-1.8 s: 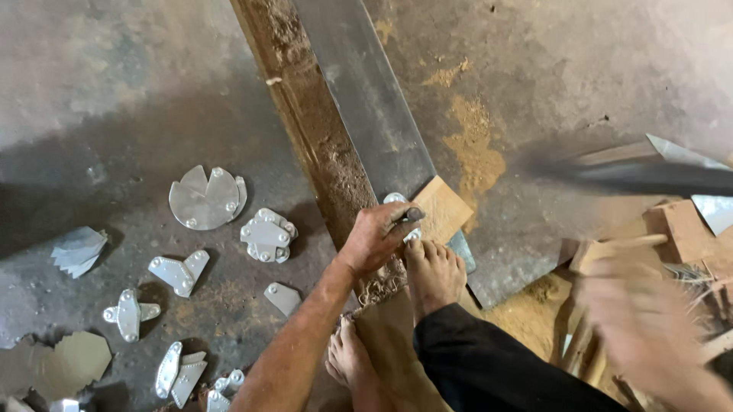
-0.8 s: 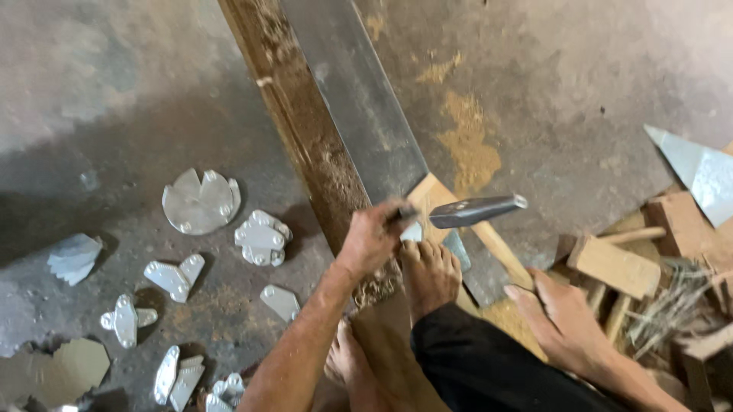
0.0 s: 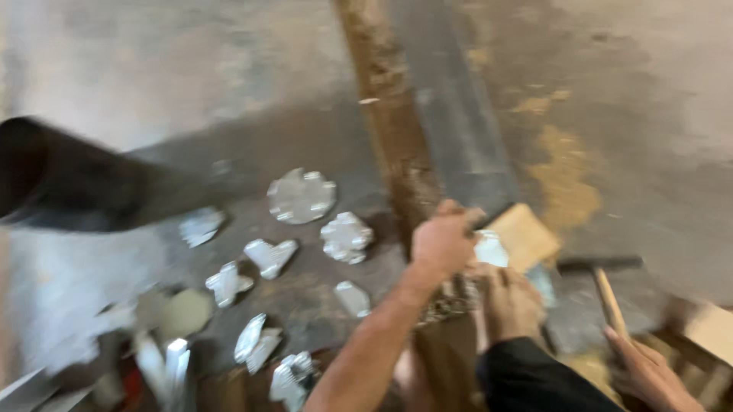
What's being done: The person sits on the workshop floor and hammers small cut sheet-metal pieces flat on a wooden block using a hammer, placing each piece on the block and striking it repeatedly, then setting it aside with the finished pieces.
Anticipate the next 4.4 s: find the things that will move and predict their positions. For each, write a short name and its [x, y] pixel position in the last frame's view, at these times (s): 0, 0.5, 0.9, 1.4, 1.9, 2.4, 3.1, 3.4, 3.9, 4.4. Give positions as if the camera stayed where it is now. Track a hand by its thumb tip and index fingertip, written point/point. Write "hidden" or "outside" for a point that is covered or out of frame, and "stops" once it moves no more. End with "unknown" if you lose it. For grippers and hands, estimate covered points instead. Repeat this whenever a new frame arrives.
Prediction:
metal hammer with wooden handle: [607, 295] [584, 314] stops
dark steel punch: [481, 222] [426, 248] [386, 267] [342, 289] [340, 291] [343, 309] [422, 316] [428, 303] [440, 279] [455, 232]
small riveted sheet-metal plate: [491, 248] [415, 256] [263, 258] stops
small riveted sheet-metal plate: [353, 299] [353, 299] [353, 299] [353, 299] [353, 299] [365, 318] [454, 334] [464, 329] [465, 300] [490, 233]
left hand: [478, 239]/[481, 217] [387, 265]/[404, 230] [247, 258]/[248, 247] [331, 302]/[346, 276] [344, 314]/[351, 290] [363, 328]/[349, 317] [458, 339]/[437, 328] [449, 313]/[461, 326] [458, 290]/[472, 289] [475, 235]/[472, 227]
right hand: [607, 320]/[605, 340] [499, 333]/[498, 326] [498, 329]/[498, 331] [492, 329]/[492, 335] [488, 331]/[488, 342] [481, 329]/[478, 340] [494, 317]/[472, 312] [492, 319]/[488, 320] [512, 280]/[500, 275] [493, 213]/[490, 208]

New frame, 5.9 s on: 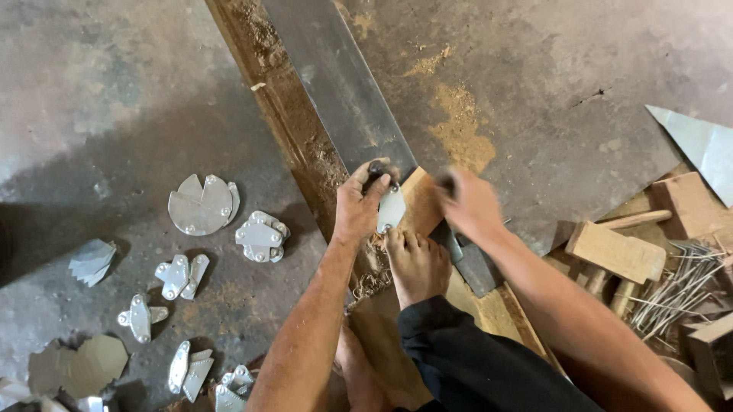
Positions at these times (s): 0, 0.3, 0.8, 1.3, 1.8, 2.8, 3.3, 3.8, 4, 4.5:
metal hammer with wooden handle: [487, 261] [496, 254] [496, 178] [488, 186] [510, 171] [520, 179] [531, 181] [518, 187] [679, 262] [477, 196]
dark steel punch: [376, 174] [386, 178] [390, 179] [392, 181] [397, 184] [400, 190] [402, 193] [402, 196] [403, 198] [381, 181]
left hand: [390, 173]/[391, 156] [396, 183]/[399, 169] [400, 186]/[402, 173] [402, 187]/[402, 176] [404, 189]/[405, 177] [408, 196]/[408, 181] [413, 201]/[412, 186] [412, 206]/[413, 192] [413, 205]/[412, 192] [394, 187]/[399, 177]
right hand: [421, 177]/[428, 172] [488, 278]/[504, 272] [520, 217]/[531, 225] [510, 219]/[525, 227] [515, 224]/[525, 238] [523, 236]/[522, 248] [535, 241]/[526, 247] [526, 249]/[522, 250] [557, 260]/[543, 265] [502, 246]/[505, 249]

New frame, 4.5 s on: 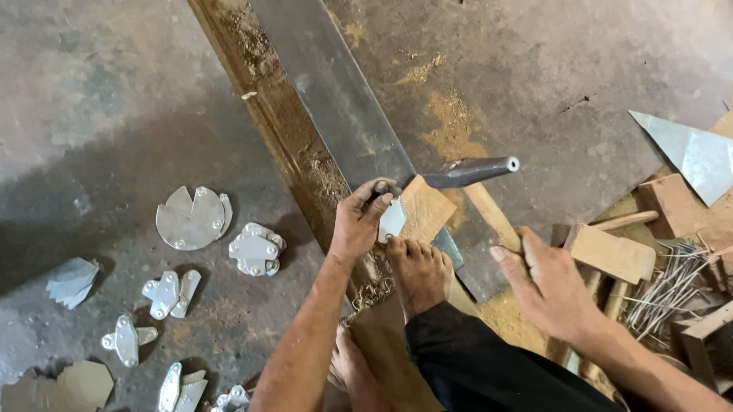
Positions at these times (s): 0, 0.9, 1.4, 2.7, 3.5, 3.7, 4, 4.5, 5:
metal hammer with wooden handle: [486, 206] [447, 241] [433, 241] [565, 174] [451, 222] [511, 192] [449, 226] [451, 226] [455, 232]
dark steel punch: [379, 191] [379, 191] [356, 193] [391, 199] [388, 207] [391, 201] [389, 209] [391, 209] [393, 214]
left hand: [393, 197]/[396, 187] [392, 205]/[389, 186] [370, 189]/[360, 194] [398, 201]/[399, 190] [402, 206]/[398, 205] [400, 206]/[401, 195] [404, 211]/[403, 199] [406, 212]/[405, 196] [406, 216]/[405, 204]
right hand: [503, 252]/[505, 255] [472, 271]/[490, 274] [458, 271]/[476, 268] [555, 234]/[553, 235] [473, 256]/[488, 258] [517, 254]/[516, 260] [471, 258]/[489, 266] [484, 261]/[486, 269] [486, 261]/[481, 252]

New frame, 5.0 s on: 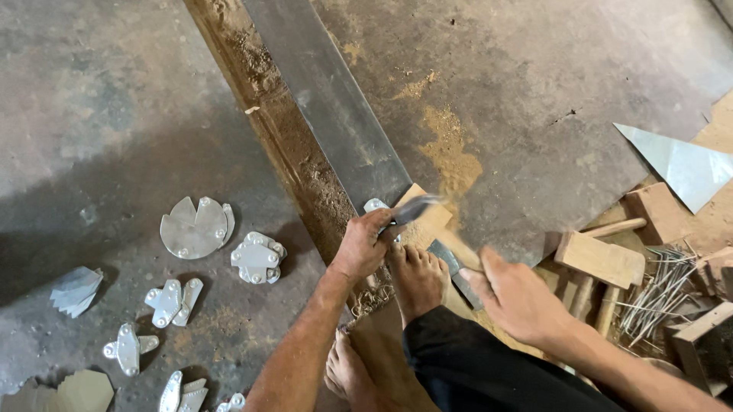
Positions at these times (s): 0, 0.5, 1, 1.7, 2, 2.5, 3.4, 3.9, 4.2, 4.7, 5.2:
metal hammer with wooden handle: [449, 239] [458, 242] [486, 245] [474, 239] [683, 193] [484, 229] [477, 273] stops
dark steel punch: [389, 223] [391, 224] [398, 226] [383, 214] [388, 219] [355, 208] [251, 257] [199, 283] [235, 255] [248, 274] [325, 253]
small riveted sheet-metal plate: [384, 217] [384, 216] [385, 216] [389, 232] [386, 226] [387, 227] [154, 299] [157, 298] [165, 305] stops
small riveted sheet-metal plate: [255, 256] [255, 256] [255, 256] [255, 256] [255, 256] [255, 256] [255, 256] [255, 256] [256, 254] [278, 263] [377, 241]
left hand: [402, 225]/[401, 214] [402, 227]/[404, 212] [405, 232]/[406, 217] [395, 220]/[400, 212] [396, 226]/[401, 218] [379, 205]/[377, 209] [133, 301]/[135, 281] [207, 292]/[194, 277] [251, 261]/[240, 239] [272, 277]/[258, 270] [355, 261]/[358, 254]
right hand: [478, 267]/[474, 258] [482, 282]/[476, 269] [484, 270]/[487, 277] [495, 288]/[497, 282] [398, 250]/[400, 236] [485, 266]/[486, 284] [403, 297]/[404, 298] [405, 301]/[402, 303] [403, 302]/[399, 303] [394, 294]/[387, 295] [403, 236]/[396, 246]

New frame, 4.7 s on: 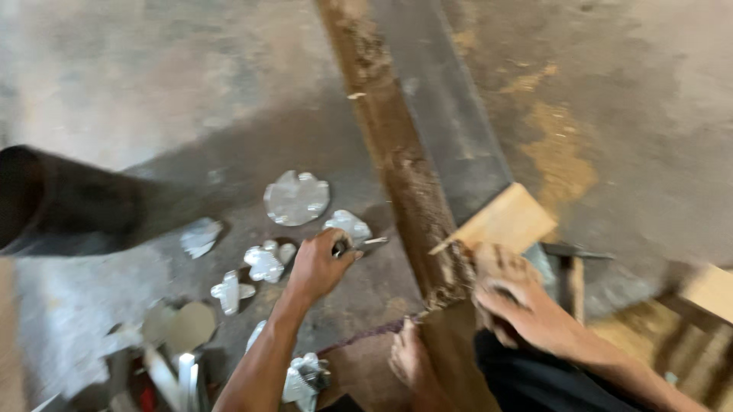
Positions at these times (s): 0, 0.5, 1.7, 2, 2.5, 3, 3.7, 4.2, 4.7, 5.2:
metal hammer with wooden handle: [576, 280] [576, 280] [576, 280] [576, 280] [576, 280] [619, 260] [574, 216] [578, 213] [567, 233] [567, 239]
dark steel punch: [339, 248] [419, 240] [453, 232] [434, 186] [469, 194] [485, 200] [489, 203] [492, 208] [486, 212] [488, 215]
small riveted sheet-metal plate: [366, 243] [474, 236] [484, 225] [491, 225] [487, 226] [488, 230] [496, 226] stops
left hand: [360, 255]/[347, 246] [448, 252]/[453, 246] [472, 233]/[464, 220] [453, 182]/[452, 182] [484, 200]/[488, 185] [498, 207]/[499, 193] [500, 207]/[499, 194] [503, 210]/[503, 199] [502, 210]/[504, 196] [503, 219]/[505, 202]
right hand: [481, 295]/[471, 295] [501, 236]/[491, 245] [479, 204]/[480, 197] [485, 200]/[506, 186] [558, 212]/[574, 209] [612, 288]/[626, 293] [598, 261]/[610, 275] [598, 263]/[612, 275] [594, 278]/[614, 285] [592, 287]/[598, 285]

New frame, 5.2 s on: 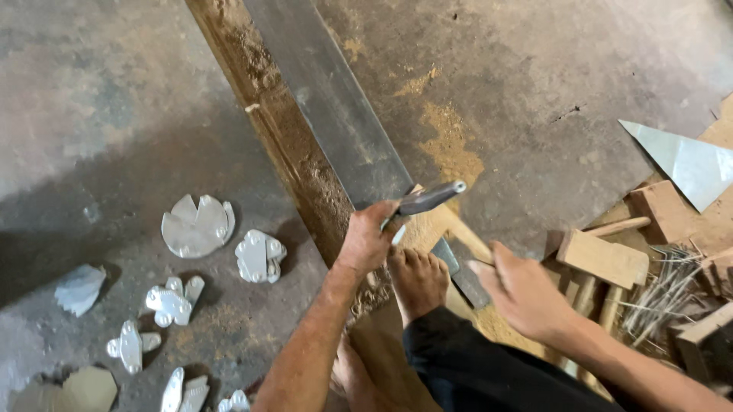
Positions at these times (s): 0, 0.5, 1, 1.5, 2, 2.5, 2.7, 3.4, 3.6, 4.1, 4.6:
metal hammer with wooden handle: [458, 229] [455, 234] [477, 235] [596, 260] [503, 217] [462, 230] [454, 241] [435, 249] [435, 251] [484, 221] [704, 216]
dark steel punch: [392, 216] [394, 216] [401, 218] [403, 220] [387, 206] [380, 207] [388, 203] [345, 186] [373, 189] [386, 205] [396, 212]
left hand: [405, 218]/[405, 202] [410, 221]/[408, 208] [411, 223]/[408, 213] [411, 228]/[410, 213] [396, 213]/[399, 201] [397, 210]/[394, 198] [399, 216]/[396, 197] [367, 178]/[362, 185] [383, 196]/[387, 186] [398, 210]/[402, 201] [403, 215]/[404, 204]
right hand: [484, 267]/[490, 264] [489, 278]/[492, 275] [474, 276]/[481, 272] [433, 260]/[440, 255] [516, 265]/[518, 267] [484, 274]/[499, 277] [477, 281]/[494, 285] [461, 280]/[478, 281] [460, 283]/[477, 283] [500, 271]/[506, 277] [597, 267]/[588, 279]

